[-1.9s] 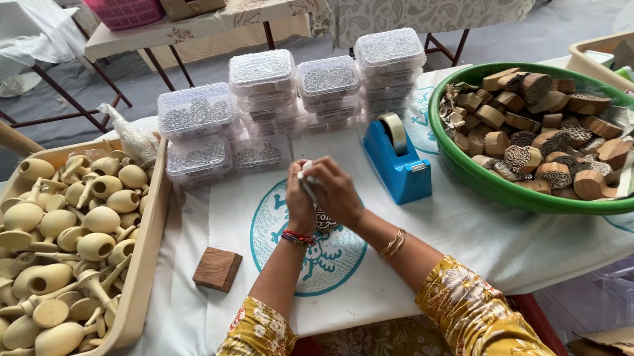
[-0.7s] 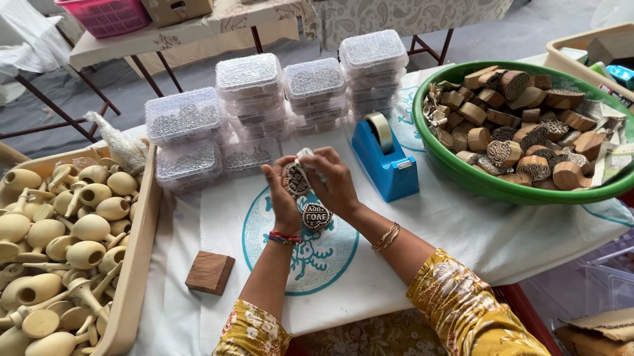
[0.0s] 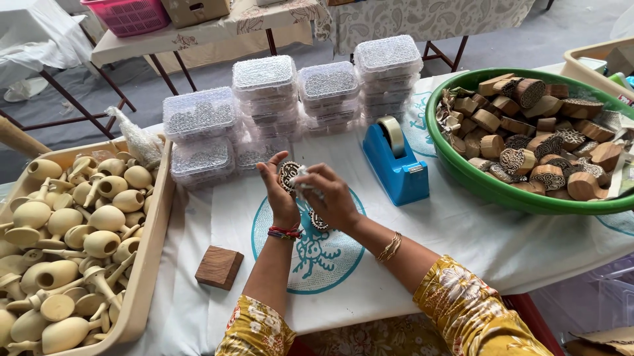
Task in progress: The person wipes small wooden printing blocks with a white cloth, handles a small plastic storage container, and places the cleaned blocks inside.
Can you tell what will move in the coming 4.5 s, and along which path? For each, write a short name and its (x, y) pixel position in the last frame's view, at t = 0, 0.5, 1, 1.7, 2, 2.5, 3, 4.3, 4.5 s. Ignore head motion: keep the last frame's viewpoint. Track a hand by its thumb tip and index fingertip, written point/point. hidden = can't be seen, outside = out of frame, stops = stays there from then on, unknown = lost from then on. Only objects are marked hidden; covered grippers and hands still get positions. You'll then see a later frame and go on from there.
carved wooden printing block with lettering: (288, 176) (293, 177) (297, 179) (299, 183) (301, 182) (302, 179) (306, 181) (314, 190) (313, 192)
small white cloth: (301, 177) (304, 180) (314, 171) (305, 179) (306, 183) (308, 189) (331, 171) (328, 174) (323, 175)
left hand: (257, 167)/(285, 153) (268, 166)/(292, 157) (269, 165)/(294, 155) (271, 167)/(304, 151) (274, 167)/(302, 149) (270, 165)/(301, 148) (271, 163)/(299, 148) (297, 165)/(307, 153) (297, 165)/(307, 150)
right hand: (303, 189)/(299, 179) (305, 187)/(305, 179) (312, 180)/(310, 172) (304, 197)/(301, 188) (311, 198)/(306, 192) (307, 204)/(305, 198) (326, 181)/(324, 174) (316, 176)/(315, 176) (318, 178)/(316, 175)

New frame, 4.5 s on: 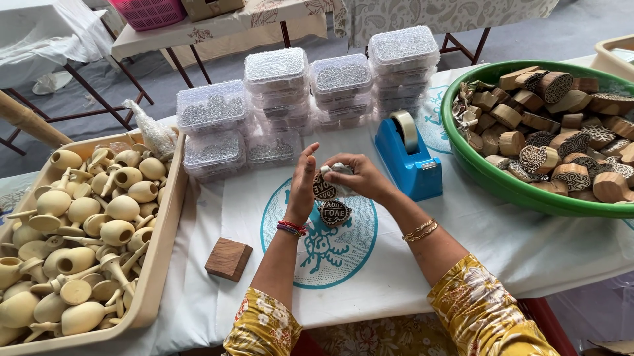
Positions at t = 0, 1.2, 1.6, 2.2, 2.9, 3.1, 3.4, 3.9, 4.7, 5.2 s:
carved wooden printing block with lettering: (323, 187) (319, 181) (323, 186) (327, 188) (313, 177) (317, 180) (317, 181) (320, 185) (318, 169) (309, 169)
left hand: (306, 160)/(317, 145) (301, 155)/(309, 149) (308, 159)/(309, 141) (310, 160)/(310, 141) (294, 158)/(303, 148) (297, 158)/(307, 148) (300, 159)/(305, 147) (304, 160)/(305, 146) (302, 158)/(314, 157) (291, 158)/(306, 156)
right hand: (328, 173)/(326, 170) (319, 172)/(316, 162) (320, 180)/(316, 169) (321, 176)/(316, 167) (320, 176)/(317, 169) (323, 174)/(319, 164) (322, 176)/(319, 171) (319, 178)/(320, 176) (324, 166)/(318, 147) (313, 185)/(314, 148)

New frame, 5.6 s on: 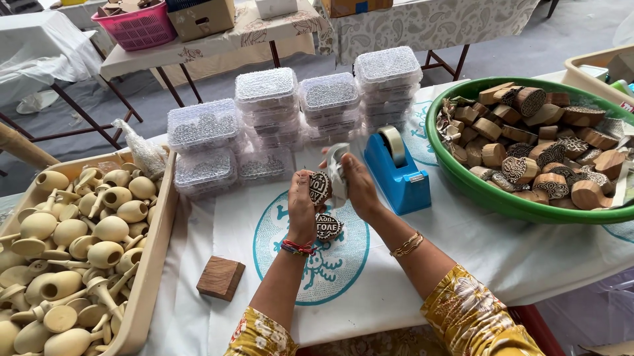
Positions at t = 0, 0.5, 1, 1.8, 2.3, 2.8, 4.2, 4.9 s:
carved wooden printing block with lettering: (318, 187) (307, 189) (304, 190) (309, 190) (309, 188) (306, 185) (313, 195) (312, 194)
small white cloth: (337, 172) (324, 181) (322, 189) (324, 187) (325, 187) (323, 185) (325, 200) (327, 201)
left hand: (302, 173)/(314, 176) (322, 179)/(316, 178) (322, 183)/(313, 182) (327, 187)/(314, 185) (326, 186)/(315, 185) (322, 180)/(315, 180) (300, 175)/(311, 181) (301, 174)/(310, 178)
right hand: (342, 160)/(320, 157) (335, 169)/(317, 152) (393, 197)/(420, 153) unknown

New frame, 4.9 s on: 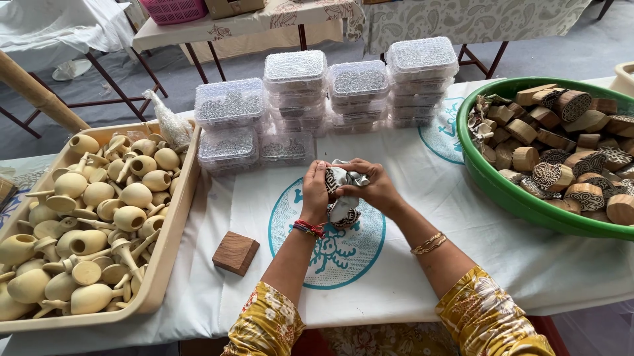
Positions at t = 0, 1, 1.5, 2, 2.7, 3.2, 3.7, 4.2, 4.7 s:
carved wooden printing block with lettering: (331, 182) (344, 178) (346, 177) (331, 176) (333, 177) (333, 175) (339, 178) (340, 185) (340, 186)
small white cloth: (346, 190) (351, 160) (361, 158) (353, 174) (360, 173) stops
left hand: (322, 161)/(330, 166) (337, 163)/(335, 153) (345, 170)/(342, 160) (323, 161)/(332, 164) (328, 161)/(335, 165) (328, 161)/(336, 164) (338, 165)/(331, 152) (344, 174)/(339, 147) (345, 179)/(333, 145)
right hand: (338, 193)/(334, 169) (345, 172)/(345, 162) (360, 161)/(353, 156) (344, 184)/(346, 171) (350, 180)/(350, 171) (348, 179)/(349, 172) (359, 170)/(353, 160) (357, 183)/(351, 167) (356, 180)/(350, 167)

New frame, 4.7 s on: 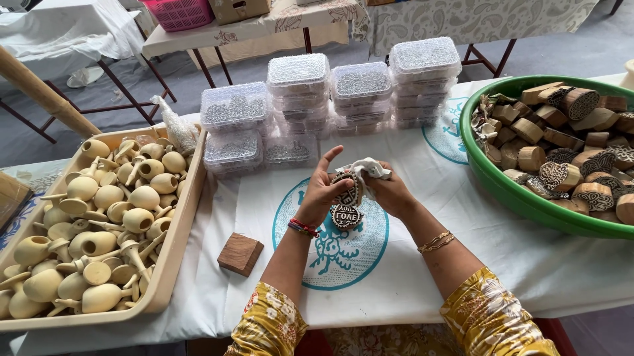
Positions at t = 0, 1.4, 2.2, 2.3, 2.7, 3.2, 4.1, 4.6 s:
carved wooden printing block with lettering: (345, 189) (346, 190) (336, 189) (340, 191) (344, 172) (346, 181) (340, 184) (334, 181)
left hand: (349, 181)/(338, 148) (338, 164)/(352, 161) (327, 163)/(340, 157) (331, 164)/(343, 159) (341, 168)/(339, 155) (348, 177)/(351, 164) (335, 165)/(343, 153) (330, 163)/(338, 153)
right hand: (361, 182)/(355, 169) (355, 179)/(349, 175) (348, 184)/(339, 175) (347, 182)/(342, 177) (362, 162)/(356, 158) (359, 174)/(352, 168) (351, 182)/(344, 163) (344, 185)/(339, 160)

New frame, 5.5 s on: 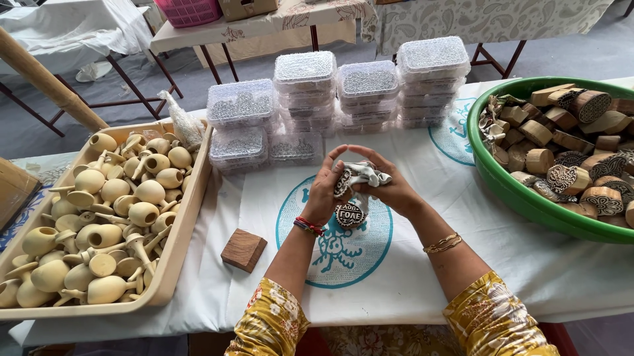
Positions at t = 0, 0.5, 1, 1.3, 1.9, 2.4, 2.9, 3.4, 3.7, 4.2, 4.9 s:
carved wooden printing block with lettering: (343, 182) (351, 188) (350, 187) (355, 189) (351, 171) (337, 181) (343, 163) (362, 175) (344, 163) (358, 168) (359, 171)
small white cloth: (366, 177) (375, 175) (375, 176) (377, 173) (393, 147) (358, 177) (363, 170) (374, 149) (367, 153) (385, 162) (382, 161)
left hand: (340, 162)/(347, 148) (349, 165)/(356, 148) (344, 162)/(353, 150) (348, 164)/(350, 152) (354, 170)/(348, 155) (312, 155)/(337, 168) (323, 157)/(338, 154) (368, 194)/(361, 154) (357, 177)/(344, 153) (362, 184)/(362, 162) (371, 188)/(361, 159)
right hand: (352, 185)/(348, 155) (366, 172)/(358, 168) (365, 174)/(360, 173) (363, 170)/(363, 175) (384, 151)/(392, 142) (353, 173)/(348, 169) (356, 172)/(356, 162) (379, 152)/(373, 142) (373, 162)/(366, 137) (380, 164)/(372, 155) (379, 157)/(371, 157)

